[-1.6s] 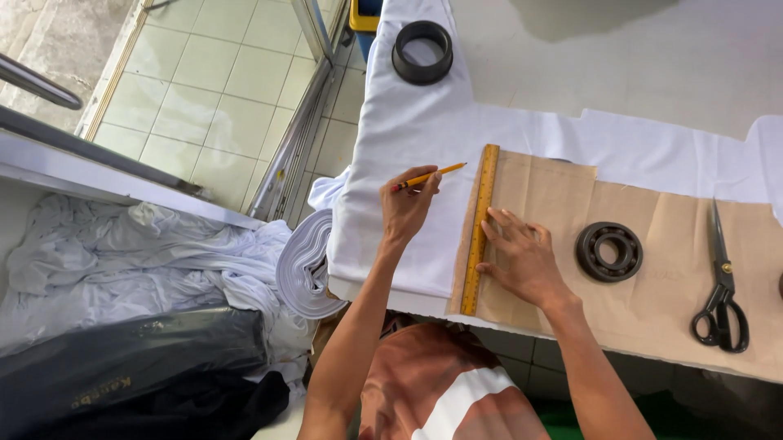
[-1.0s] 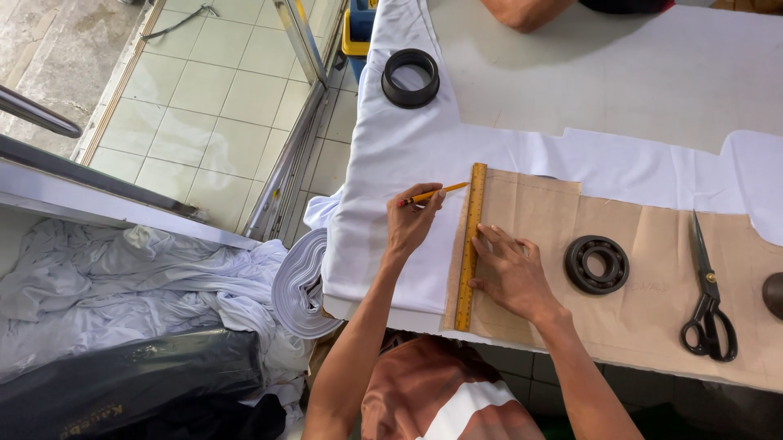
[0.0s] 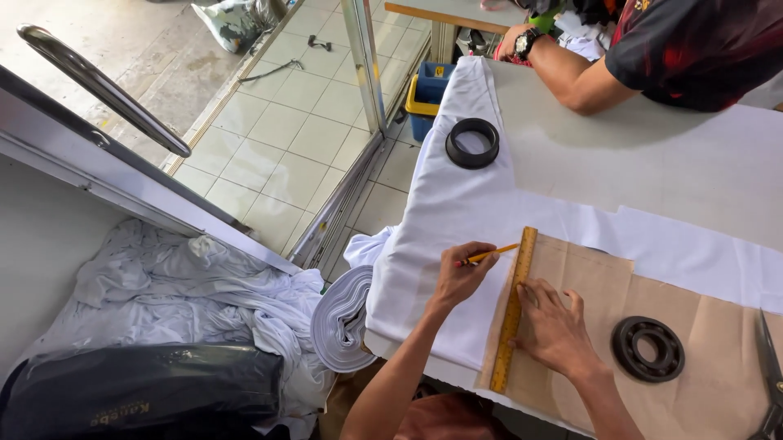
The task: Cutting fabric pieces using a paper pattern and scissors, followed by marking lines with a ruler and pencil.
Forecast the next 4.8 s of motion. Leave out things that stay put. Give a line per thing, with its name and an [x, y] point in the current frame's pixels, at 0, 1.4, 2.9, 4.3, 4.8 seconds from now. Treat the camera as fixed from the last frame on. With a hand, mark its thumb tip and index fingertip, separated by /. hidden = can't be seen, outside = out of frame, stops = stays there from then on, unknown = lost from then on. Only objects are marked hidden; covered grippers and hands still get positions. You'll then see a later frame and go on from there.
right hand: [513, 342]/[518, 290] [509, 344]/[523, 261] stops

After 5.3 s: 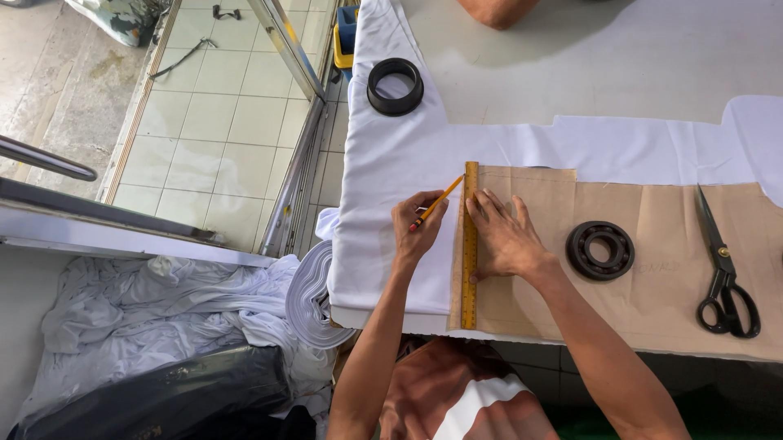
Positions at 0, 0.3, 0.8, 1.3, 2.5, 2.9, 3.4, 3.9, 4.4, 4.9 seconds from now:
yellow pencil: [438, 202] [434, 208] [434, 216] [401, 286] [413, 298] [412, 276] [418, 253] [419, 234] [422, 221] [421, 254]
left hand: [443, 201]/[442, 192] [441, 208]/[440, 200] [441, 215]/[440, 207] [411, 285]/[411, 279] [423, 299]/[429, 293] [424, 275]/[428, 271] [424, 250]/[430, 245] [426, 231]/[433, 226] [427, 221]/[433, 213] [424, 256]/[434, 247]

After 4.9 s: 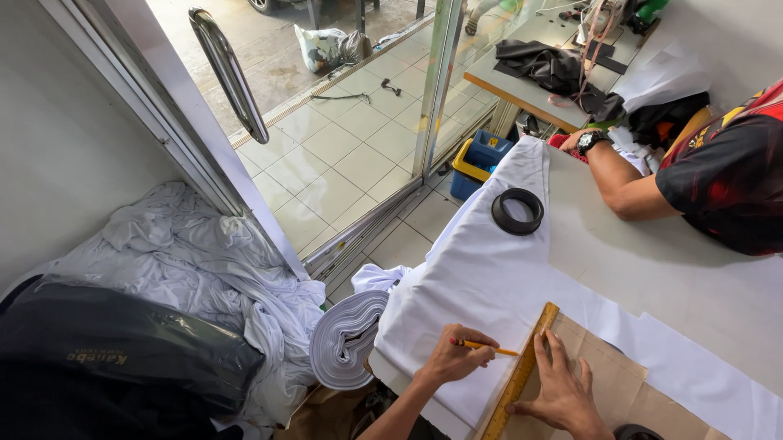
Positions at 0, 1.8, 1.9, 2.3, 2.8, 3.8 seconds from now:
yellow wooden ruler: [522, 372] hidden [528, 392] [509, 379] outside outside
yellow pencil: [486, 348] [341, 351] [356, 363] [409, 391] outside hidden
left hand: [489, 352]/[500, 350] [353, 352]/[358, 345] [368, 357]/[377, 348] [423, 397]/[434, 387] outside outside

